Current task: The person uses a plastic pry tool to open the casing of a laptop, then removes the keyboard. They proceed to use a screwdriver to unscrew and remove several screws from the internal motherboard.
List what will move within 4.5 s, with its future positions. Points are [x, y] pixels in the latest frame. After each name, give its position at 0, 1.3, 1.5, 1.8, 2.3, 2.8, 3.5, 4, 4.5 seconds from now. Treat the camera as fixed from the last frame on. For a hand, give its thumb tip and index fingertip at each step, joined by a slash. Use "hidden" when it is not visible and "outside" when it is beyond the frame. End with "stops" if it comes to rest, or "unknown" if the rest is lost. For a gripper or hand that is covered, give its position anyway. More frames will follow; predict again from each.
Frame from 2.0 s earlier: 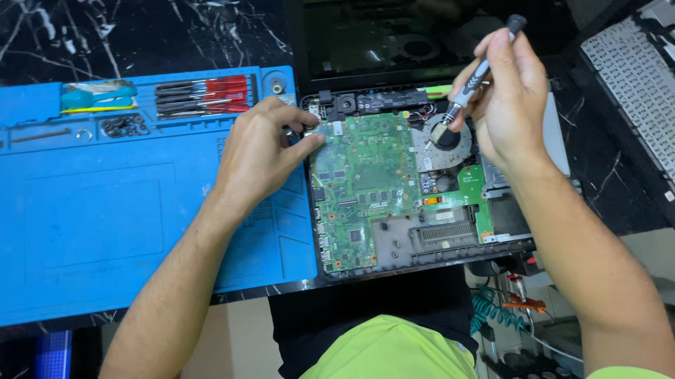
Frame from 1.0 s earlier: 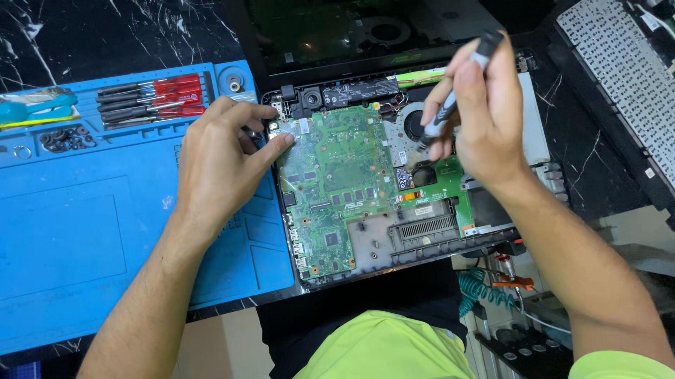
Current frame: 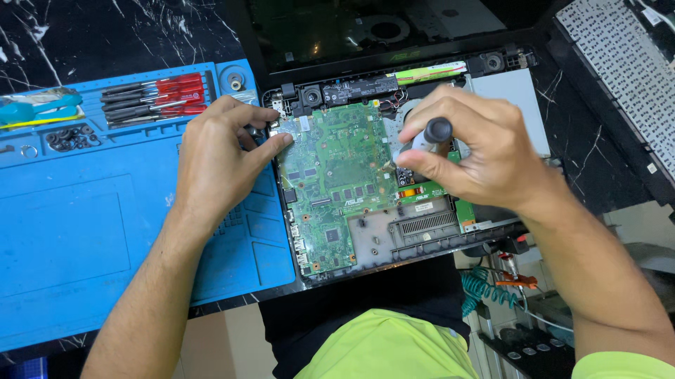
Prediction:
grey and black precision screwdriver: [424, 143] [415, 145] [415, 147] [420, 142] [421, 145] [421, 143] [422, 141] [424, 136] [439, 122]
left hand: [289, 139]/[276, 122] [289, 140]/[277, 122] [290, 139]/[277, 120] [289, 138]/[277, 120] [288, 137]/[277, 121] [288, 137]/[277, 121] [286, 137]/[276, 123] [307, 150]/[301, 134] [340, 184]/[338, 167]
right hand: [397, 158]/[406, 138] [389, 159]/[409, 131] [407, 155]/[400, 132] [414, 159]/[395, 126] [409, 156]/[401, 140] [405, 154]/[409, 138] [398, 146]/[419, 134] [398, 159]/[417, 118] [427, 116]/[430, 104]

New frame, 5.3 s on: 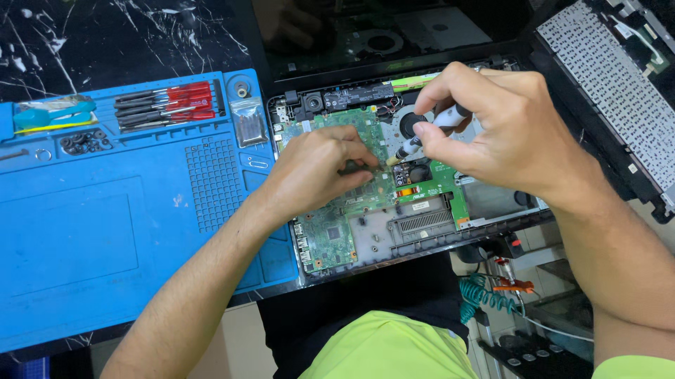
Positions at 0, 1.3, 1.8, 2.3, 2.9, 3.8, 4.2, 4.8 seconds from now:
grey and black precision screwdriver: [433, 128] [425, 133] [433, 125] [437, 118] [453, 84] [469, 67] [472, 66] [461, 68]
tiny dark screw: hidden hidden [384, 170] [385, 166] [323, 158] [212, 144] [219, 153] hidden
left hand: [368, 177]/[374, 168] [372, 180]/[379, 169] [375, 177]/[380, 166] [382, 171]/[376, 166] [386, 161]/[371, 164] [207, 148]/[202, 156] [214, 148]/[212, 149] [383, 226]/[402, 162]
right hand: [421, 121]/[429, 112] [403, 152]/[411, 115] [411, 138]/[426, 117] [428, 122]/[437, 105] [447, 80]/[462, 60] [465, 53]/[494, 30] [467, 52]/[503, 29] [463, 59]/[505, 2]

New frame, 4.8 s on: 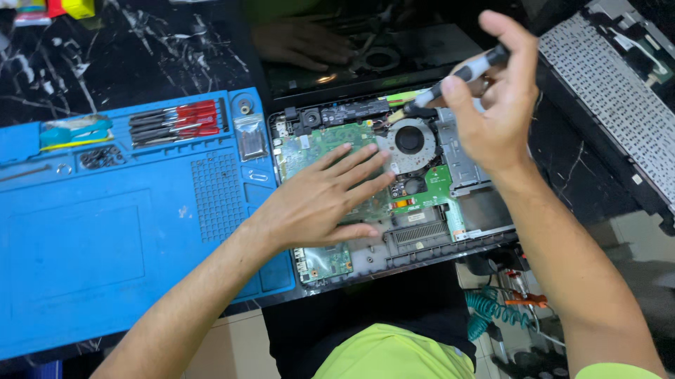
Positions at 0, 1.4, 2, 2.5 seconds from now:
grey and black precision screwdriver: [449, 83] [409, 104] [388, 97] [392, 97]
left hand: [377, 236]/[396, 173] [369, 231]/[379, 176] stops
right hand: [451, 75]/[488, 21] [408, 105]/[413, 90] [362, 93]/[391, 67] [403, 102]/[372, 74]

